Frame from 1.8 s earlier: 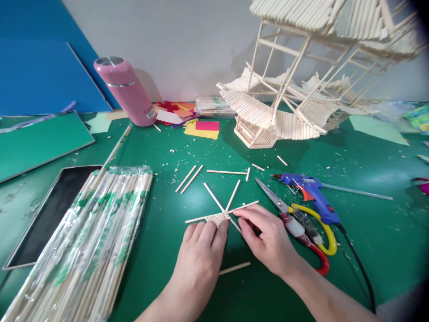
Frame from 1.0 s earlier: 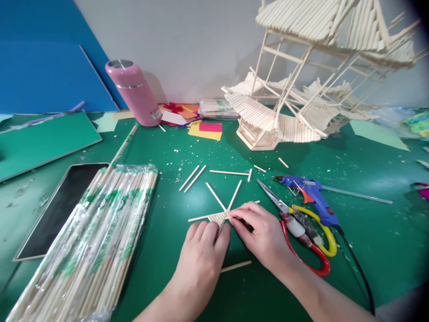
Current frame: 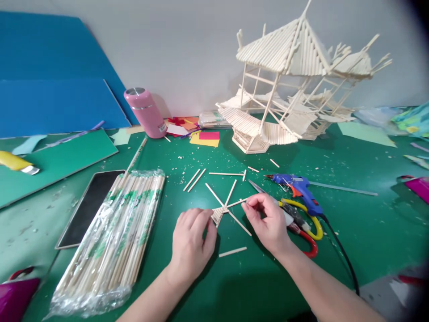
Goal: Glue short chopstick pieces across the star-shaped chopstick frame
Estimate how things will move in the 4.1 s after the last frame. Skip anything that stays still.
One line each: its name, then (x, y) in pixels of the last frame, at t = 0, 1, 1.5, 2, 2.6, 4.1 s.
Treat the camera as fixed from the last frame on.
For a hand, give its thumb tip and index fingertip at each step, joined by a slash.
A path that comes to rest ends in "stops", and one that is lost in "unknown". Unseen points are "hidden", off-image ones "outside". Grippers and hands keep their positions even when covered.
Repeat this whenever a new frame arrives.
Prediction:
longer chopstick piece: (233, 252) (240, 252) (234, 240) (229, 248) (242, 231) (226, 217)
left hand: (211, 219)/(215, 215) (232, 254)/(235, 262) (241, 240)/(236, 243) (235, 239)/(236, 249) (237, 245)/(243, 252) (217, 219)/(217, 210)
right hand: (245, 207)/(249, 207) (256, 215)/(251, 214) (241, 227)/(234, 229) (236, 235)/(231, 235) (244, 226)/(237, 232) (237, 216)/(232, 217)

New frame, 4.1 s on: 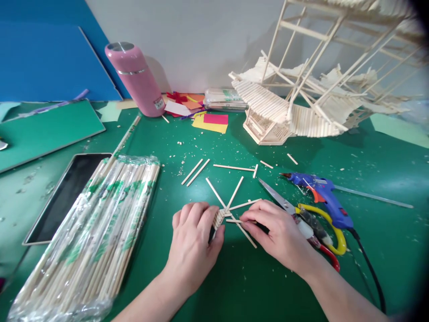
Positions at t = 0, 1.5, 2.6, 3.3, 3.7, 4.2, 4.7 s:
right hand: (246, 222)/(240, 223) (243, 219)/(235, 218) (240, 218)/(234, 216) stops

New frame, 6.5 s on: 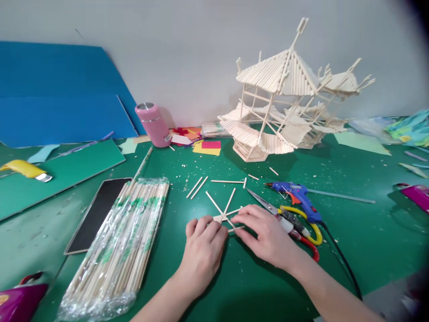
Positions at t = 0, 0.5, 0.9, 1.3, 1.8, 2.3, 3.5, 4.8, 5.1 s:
red and yellow handled scissors: (287, 221) (284, 221) (284, 229) (263, 245) (257, 250) (258, 256) (266, 268) (261, 259) (264, 263)
longer chopstick piece: (233, 230) (230, 226) (221, 219) (212, 218) (218, 227) (220, 231) (223, 249) (221, 238) (221, 243)
left hand: (224, 236)/(231, 234) (225, 235)/(231, 231) (219, 227)/(223, 228) (211, 222)/(217, 227) (217, 232)/(222, 233) (219, 236)/(224, 238) (220, 254)/(228, 262) (218, 245)/(225, 253) (218, 249)/(224, 262)
right hand: (241, 228)/(235, 225) (302, 237)/(294, 216) (291, 246)/(284, 220) (267, 268)/(264, 226) (258, 272)/(257, 228) (257, 264)/(256, 233) (263, 272)/(263, 260) (258, 265)/(255, 249) (259, 268)/(261, 257)

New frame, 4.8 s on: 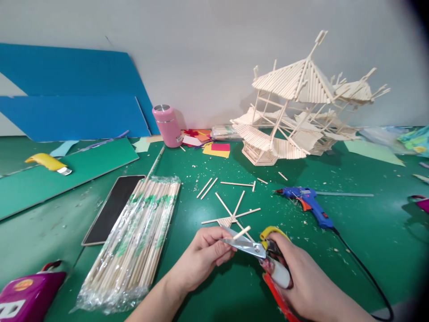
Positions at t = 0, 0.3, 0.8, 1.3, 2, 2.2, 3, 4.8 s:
red and yellow handled scissors: (271, 262) (275, 266) (276, 268) (274, 266) (273, 259) (271, 257) (272, 262) (306, 240)
longer chopstick piece: (236, 237) (236, 242) (236, 246) (234, 241) (233, 232) (233, 232) (233, 234) (224, 221)
left hand: (233, 244)/(240, 252) (234, 248)/(238, 261) (232, 248)/(239, 264) (231, 245)/(236, 258) (231, 237)/(236, 244) (231, 238)/(236, 247) (230, 238)/(236, 250) (225, 226)/(229, 241)
right hand: (269, 268)/(266, 251) (270, 271)/(272, 260) (271, 272)/(270, 259) (268, 268)/(269, 258) (266, 263)/(272, 260) (266, 261)/(268, 252) (265, 266)/(268, 260) (307, 251)/(309, 226)

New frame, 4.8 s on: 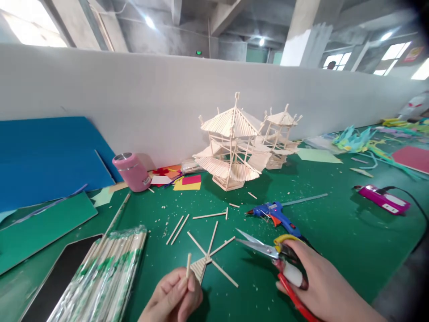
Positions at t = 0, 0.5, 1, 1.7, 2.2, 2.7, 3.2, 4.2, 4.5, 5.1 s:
red and yellow handled scissors: (284, 263) (279, 259) (274, 255) (285, 253) stops
longer chopstick piece: (188, 271) (206, 276) (223, 282) (216, 262) (217, 261) (212, 256) (206, 262) (222, 309) stops
short chopstick piece: hidden hidden hidden hidden hidden (219, 251) (232, 247) (219, 270) (206, 262) (195, 259)

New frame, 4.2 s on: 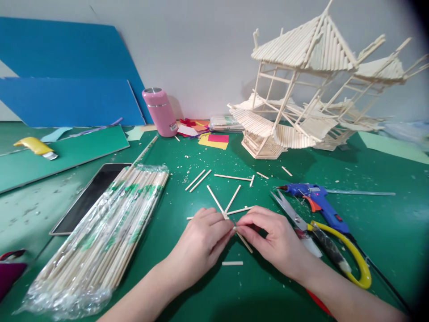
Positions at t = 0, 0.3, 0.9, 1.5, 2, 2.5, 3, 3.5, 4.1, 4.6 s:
blue hot glue gun: (315, 197) (315, 197) (315, 197) (315, 199) (317, 196) (312, 196) (289, 229) (282, 231) (279, 230) (279, 229)
short chopstick piece: (235, 228) (223, 216) (211, 210) (214, 213) (228, 236) (233, 245) (235, 250) stops
left hand: (233, 231)/(238, 232) (223, 220)/(227, 222) (209, 214)/(214, 216) (210, 215)/(215, 219) (223, 239)/(230, 241) (228, 247)/(234, 248) (230, 258)/(234, 255) (230, 256)/(232, 254) stops
right hand: (241, 228)/(236, 232) (248, 215)/(246, 223) (334, 164)/(328, 177) (327, 203)/(328, 198) (322, 210)/(325, 206) (316, 217)/(313, 218) (291, 253)/(281, 233) (285, 256)/(278, 236) stops

